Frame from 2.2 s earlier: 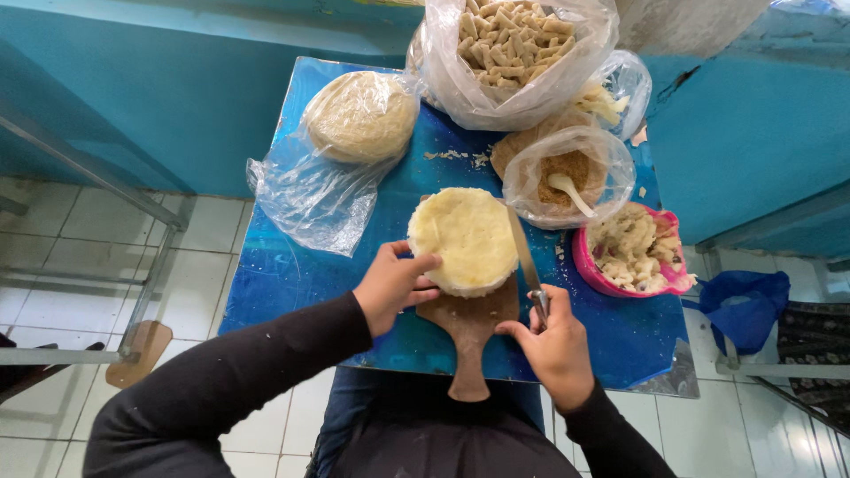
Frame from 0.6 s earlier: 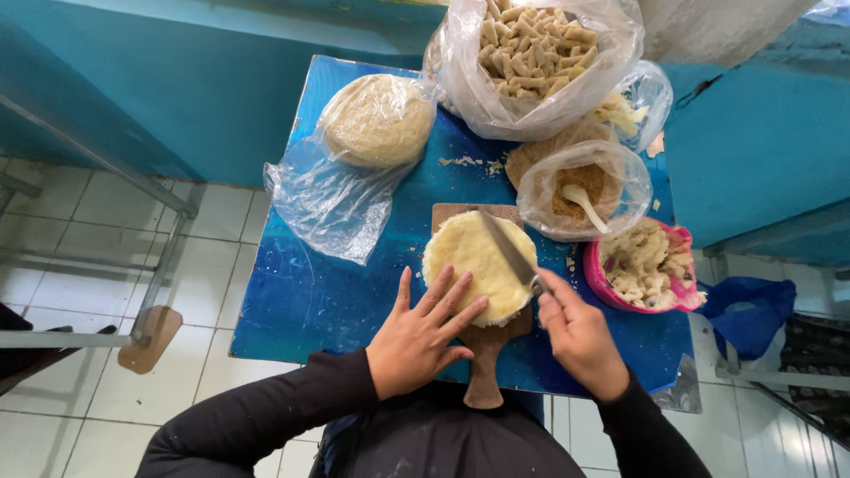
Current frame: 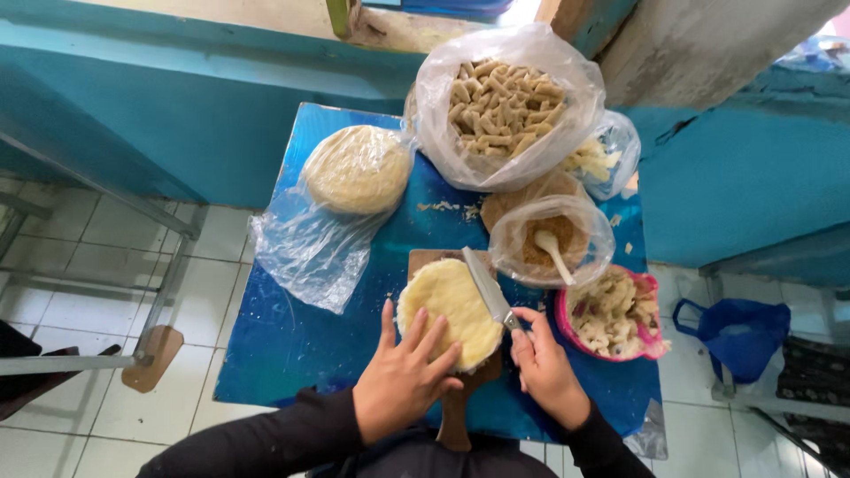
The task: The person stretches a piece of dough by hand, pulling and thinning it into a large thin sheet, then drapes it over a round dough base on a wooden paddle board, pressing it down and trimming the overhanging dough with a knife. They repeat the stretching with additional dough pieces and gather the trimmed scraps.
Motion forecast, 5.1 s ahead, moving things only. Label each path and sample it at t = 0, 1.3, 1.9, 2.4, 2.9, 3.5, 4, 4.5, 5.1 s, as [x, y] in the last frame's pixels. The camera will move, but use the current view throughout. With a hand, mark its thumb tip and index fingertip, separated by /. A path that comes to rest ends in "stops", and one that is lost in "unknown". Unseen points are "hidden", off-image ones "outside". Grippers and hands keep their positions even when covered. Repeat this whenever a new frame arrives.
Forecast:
kitchen knife with dark handle: [493, 295] [477, 315] [476, 313] [472, 308] [474, 304] [478, 309] [487, 317] [485, 320] [478, 310]
left hand: [459, 386]/[457, 341] [434, 331]/[473, 284] [431, 330]/[462, 295] [438, 313]/[459, 283] [439, 310]/[473, 279] [423, 310]/[462, 275] [424, 310]/[467, 274] [430, 303]/[468, 271] [423, 303]/[468, 272]
right hand: [515, 333]/[512, 313] [496, 351]/[489, 309] [495, 350]/[486, 307] [494, 342]/[486, 303] [495, 339]/[488, 300] [506, 350]/[496, 313] [521, 361]/[510, 324] [517, 369]/[507, 330] [502, 350]/[495, 315]

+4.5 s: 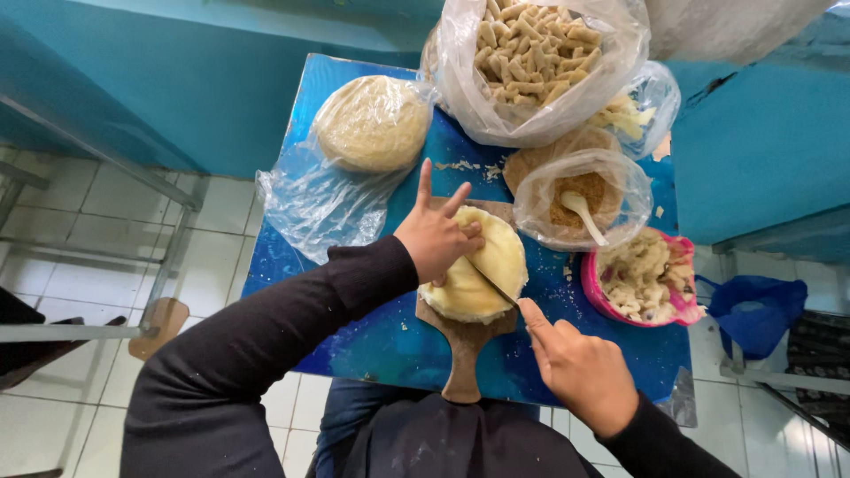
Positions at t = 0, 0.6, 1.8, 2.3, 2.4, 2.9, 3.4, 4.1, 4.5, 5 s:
kitchen knife with dark handle: [499, 291] [492, 281] [516, 308] [515, 311] [515, 315] [502, 324] [503, 307] [473, 284] [471, 279] [461, 269]
left hand: [441, 274]/[481, 242] [434, 275]/[481, 243] [434, 271]/[455, 243] [404, 264]/[404, 230] [407, 266]/[402, 244] [427, 258]/[419, 262] [418, 262]/[406, 254] [406, 276]/[393, 268] [412, 278]/[399, 268] [417, 281]/[400, 267]
right hand: [532, 340]/[523, 301] [516, 321]/[510, 286] [536, 345]/[531, 310] [532, 347]/[530, 311] [531, 350]/[530, 316] [520, 369]/[519, 330] [523, 359]/[524, 321] [481, 326]/[483, 285] [486, 327]/[485, 284] [487, 316]/[473, 269]

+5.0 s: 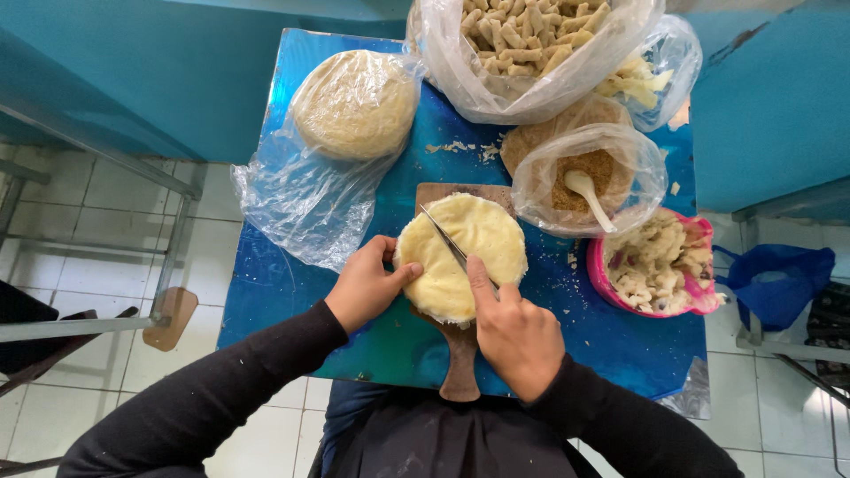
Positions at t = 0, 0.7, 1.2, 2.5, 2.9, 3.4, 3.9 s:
kitchen knife with dark handle: [460, 258] [463, 256] [486, 282] [577, 305] [558, 289] [555, 275] [555, 275]
stack of pale yellow dough sheets: [460, 258] [457, 251] [455, 248] [427, 275] [436, 276] [455, 293] [495, 304]
left hand: [418, 266]/[401, 251] [418, 259]/[399, 242] [415, 252]/[397, 235] [406, 274]/[396, 247] [421, 281]/[407, 249] [436, 303]/[429, 262] [481, 323]/[471, 286]
right hand: [491, 302]/[475, 253] [493, 295]/[476, 249] [526, 337]/[509, 290] [583, 347]/[609, 317] [561, 316]/[577, 294] [517, 331]/[566, 263] [500, 321]/[501, 239]

